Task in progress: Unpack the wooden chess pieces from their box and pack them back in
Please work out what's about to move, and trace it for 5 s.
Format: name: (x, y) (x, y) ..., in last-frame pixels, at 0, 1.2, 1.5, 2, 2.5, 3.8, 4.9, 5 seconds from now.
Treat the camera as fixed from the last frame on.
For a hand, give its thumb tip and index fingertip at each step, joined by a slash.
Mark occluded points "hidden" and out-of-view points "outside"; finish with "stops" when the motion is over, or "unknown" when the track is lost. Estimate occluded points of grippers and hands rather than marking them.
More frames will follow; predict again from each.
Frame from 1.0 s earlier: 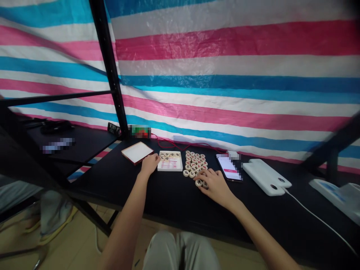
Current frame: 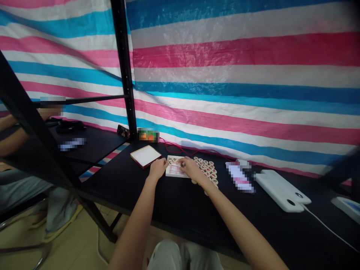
round wooden chess piece: (180, 162) (202, 187) (202, 190) (202, 190) hidden hidden hidden hidden
round wooden chess piece: hidden hidden hidden (174, 163) (195, 184) (196, 188) hidden hidden
round wooden chess piece: hidden hidden hidden hidden hidden (180, 158) (199, 194) (201, 195)
right hand: (181, 167)/(179, 163) (201, 190)/(197, 185) (178, 166)/(177, 162) (174, 168)/(174, 165) (198, 188)/(195, 184) (183, 160)/(181, 158) (202, 197)/(198, 191) (204, 200)/(201, 193)

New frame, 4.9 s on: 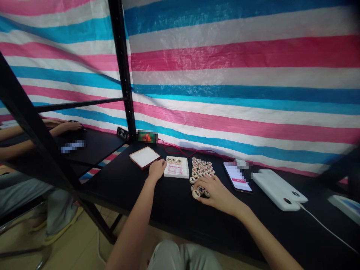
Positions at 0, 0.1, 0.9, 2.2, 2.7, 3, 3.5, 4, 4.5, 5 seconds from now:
folded paper chessboard: (176, 170) (176, 170) (176, 170) (176, 170) (176, 170) (176, 170) (189, 176) (177, 162) (175, 162) (174, 163)
round wooden chess piece: hidden hidden hidden hidden hidden (174, 159) (199, 171) (190, 164) (184, 159) (206, 178)
left hand: (166, 162)/(164, 166) (166, 162)/(164, 166) (165, 162)/(164, 166) (165, 162)/(164, 166) (166, 162)/(164, 166) (165, 162)/(163, 166) (165, 162)/(164, 166) (171, 162)/(166, 159) (172, 164)/(171, 164) (171, 166)/(168, 163)
right hand: (198, 196)/(195, 191) (201, 199)/(197, 192) (195, 193)/(193, 189) (203, 200)/(200, 194) (183, 168)/(181, 165) (172, 163)/(173, 159) (198, 178)/(196, 171) (178, 166)/(180, 162) (181, 162)/(178, 158) (209, 182)/(203, 174)

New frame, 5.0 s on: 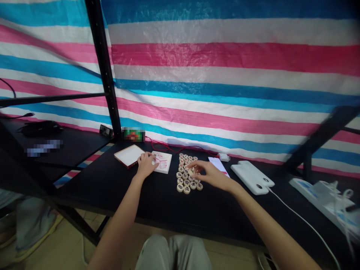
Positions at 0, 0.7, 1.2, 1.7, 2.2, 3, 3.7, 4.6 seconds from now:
folded paper chessboard: (161, 160) (161, 163) (159, 165) (159, 161) (159, 161) (160, 162) (156, 155) (154, 185)
round wooden chess piece: (191, 172) (195, 192) stops
round wooden chess piece: hidden hidden (155, 152) (160, 147) (202, 194) stops
left hand: (158, 163)/(156, 160) (153, 159)/(151, 152) (153, 161)/(151, 152) (153, 163)/(151, 153) (151, 156)/(152, 153) (159, 159)/(152, 157) (154, 156)/(149, 151) (160, 166)/(158, 169)
right hand: (193, 176)/(188, 169) (196, 188)/(190, 181) (155, 154)/(158, 153) (160, 147)/(163, 147) (206, 197)/(202, 192) (211, 195)/(204, 188) (213, 197)/(205, 194) (214, 197)/(206, 194)

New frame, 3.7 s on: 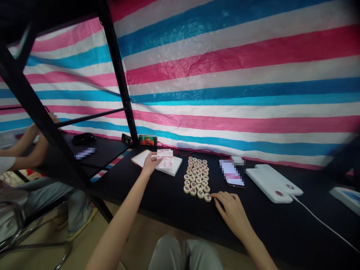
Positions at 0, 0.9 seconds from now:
folded paper chessboard: (165, 158) (163, 185)
left hand: (162, 159)/(158, 155) (169, 169)/(167, 171)

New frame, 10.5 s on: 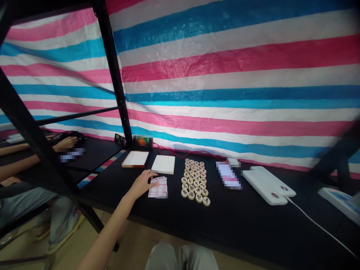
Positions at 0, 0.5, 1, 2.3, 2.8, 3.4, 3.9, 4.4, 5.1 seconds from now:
folded paper chessboard: (159, 187) (158, 187) (158, 186) (158, 171) (164, 154) (164, 162) (164, 164) stops
left hand: (158, 184)/(158, 177) (157, 184)/(156, 171) (156, 183)/(156, 169) (153, 171)/(153, 167) (156, 151)/(157, 153) (160, 159)/(158, 161) (160, 163)/(156, 165) (160, 165)/(156, 167) (161, 166)/(156, 168)

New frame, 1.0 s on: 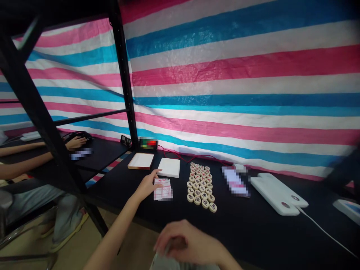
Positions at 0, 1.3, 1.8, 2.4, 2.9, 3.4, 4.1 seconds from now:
folded paper chessboard: (163, 189) (164, 174) (170, 157) (169, 165) (169, 166) stops
left hand: (161, 185)/(161, 171) (159, 173)/(159, 170) (162, 154)/(162, 155) (165, 162)/(163, 163) (165, 165)/(161, 167) (165, 168)/(161, 169) (166, 168)/(161, 170)
right hand: (171, 260)/(159, 255) (169, 171)/(171, 171) (176, 154)/(178, 156) (173, 163)/(174, 163) (174, 166)/(174, 163) stops

